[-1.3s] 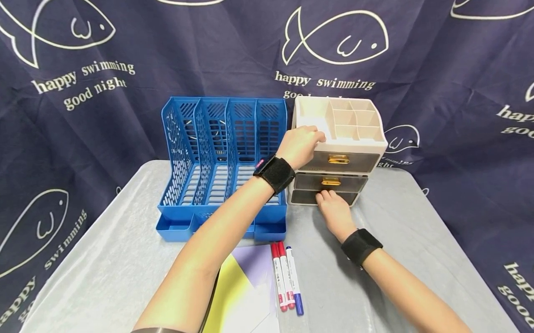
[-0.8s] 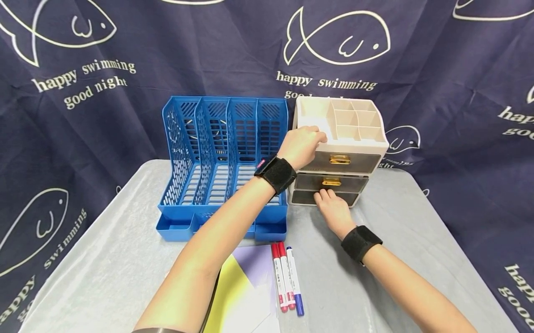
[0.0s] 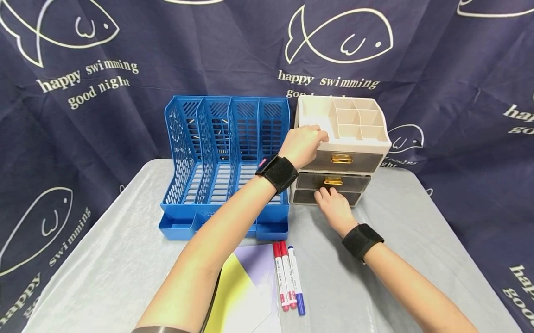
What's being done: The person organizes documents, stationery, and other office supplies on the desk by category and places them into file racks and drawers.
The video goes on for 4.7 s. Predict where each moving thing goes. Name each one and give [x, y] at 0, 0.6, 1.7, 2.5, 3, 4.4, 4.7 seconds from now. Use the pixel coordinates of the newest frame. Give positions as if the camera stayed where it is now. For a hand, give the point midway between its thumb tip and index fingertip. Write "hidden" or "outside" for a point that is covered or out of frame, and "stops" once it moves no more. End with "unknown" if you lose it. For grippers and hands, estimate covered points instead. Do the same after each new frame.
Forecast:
translucent gray drawer with gold handle: [316, 197] [327, 199] [336, 211] [333, 217] [329, 222] stops
right hand: [321, 199] [322, 206] [328, 225] [329, 232] [312, 251] [292, 279] [293, 273]

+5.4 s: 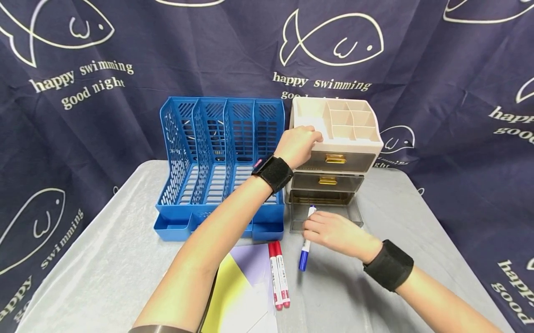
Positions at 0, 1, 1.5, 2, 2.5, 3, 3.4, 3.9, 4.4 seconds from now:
blue-capped marker: [307, 240] [322, 206] [320, 210] [317, 213] [316, 215] [316, 216] [319, 226] stops
right hand: [309, 234] [325, 209] [326, 213] [323, 215] [320, 217] [323, 218] [322, 214] [307, 224] [292, 254]

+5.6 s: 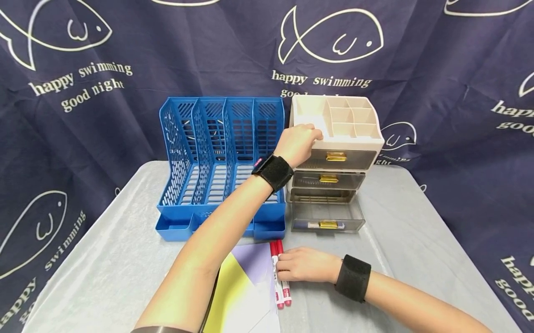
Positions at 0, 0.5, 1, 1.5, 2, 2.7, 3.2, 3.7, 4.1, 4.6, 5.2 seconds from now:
red-capped marker: [284, 273] [284, 275] [286, 276] [287, 279] [292, 276] [316, 233] [325, 209] [326, 205] [323, 214] [324, 216] [327, 219]
right hand: [281, 278] [281, 280] [282, 282] [283, 286] [290, 276] [315, 232] [326, 210] [329, 209] [325, 215] stops

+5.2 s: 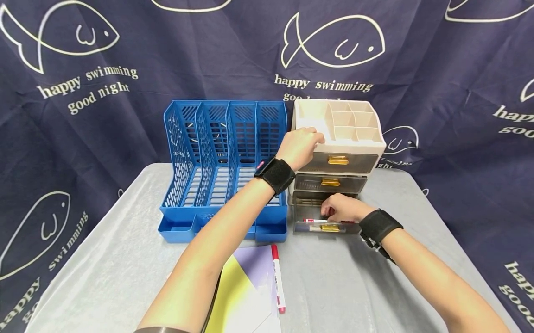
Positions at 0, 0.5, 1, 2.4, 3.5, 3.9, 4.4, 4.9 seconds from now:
red-capped marker: [278, 278] [278, 278] [278, 278] [279, 279] [296, 233] [317, 214] [330, 206] [326, 210]
right hand: [327, 220] [305, 230] [283, 260] [275, 294] [293, 241] [311, 220] [323, 210] [320, 213]

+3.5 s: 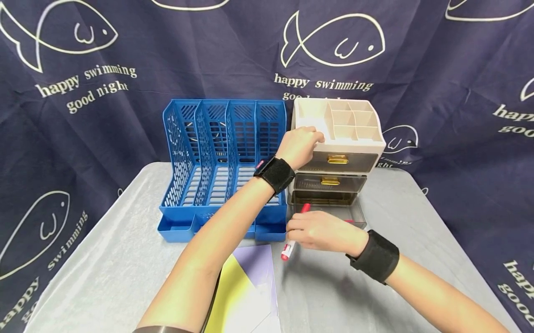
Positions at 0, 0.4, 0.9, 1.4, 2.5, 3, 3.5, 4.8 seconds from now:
translucent gray drawer with gold handle: [338, 213] [338, 213] [338, 213] [338, 213] [338, 213] [338, 213] [315, 213] [326, 215]
red-capped marker: [295, 232] [316, 213] [329, 205] [325, 209] [323, 213] stops
right hand: [292, 241] [310, 219] [322, 209] [320, 212] [322, 216] [321, 213] [319, 225] [328, 231]

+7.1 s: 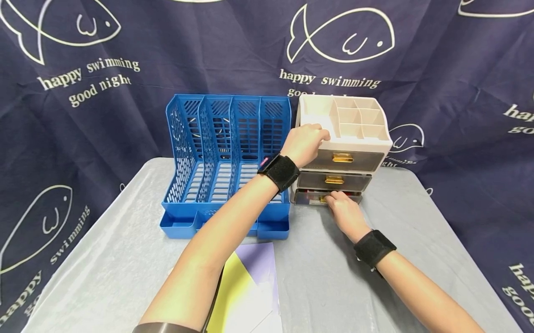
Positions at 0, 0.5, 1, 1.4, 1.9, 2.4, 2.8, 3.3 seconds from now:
left hand: [323, 140] [323, 140] [323, 140] [323, 141] [324, 138] [299, 141] [264, 174] [201, 232]
right hand: [328, 204] [327, 199] [327, 200] [320, 205] [320, 211] [323, 215] [315, 234] [307, 253]

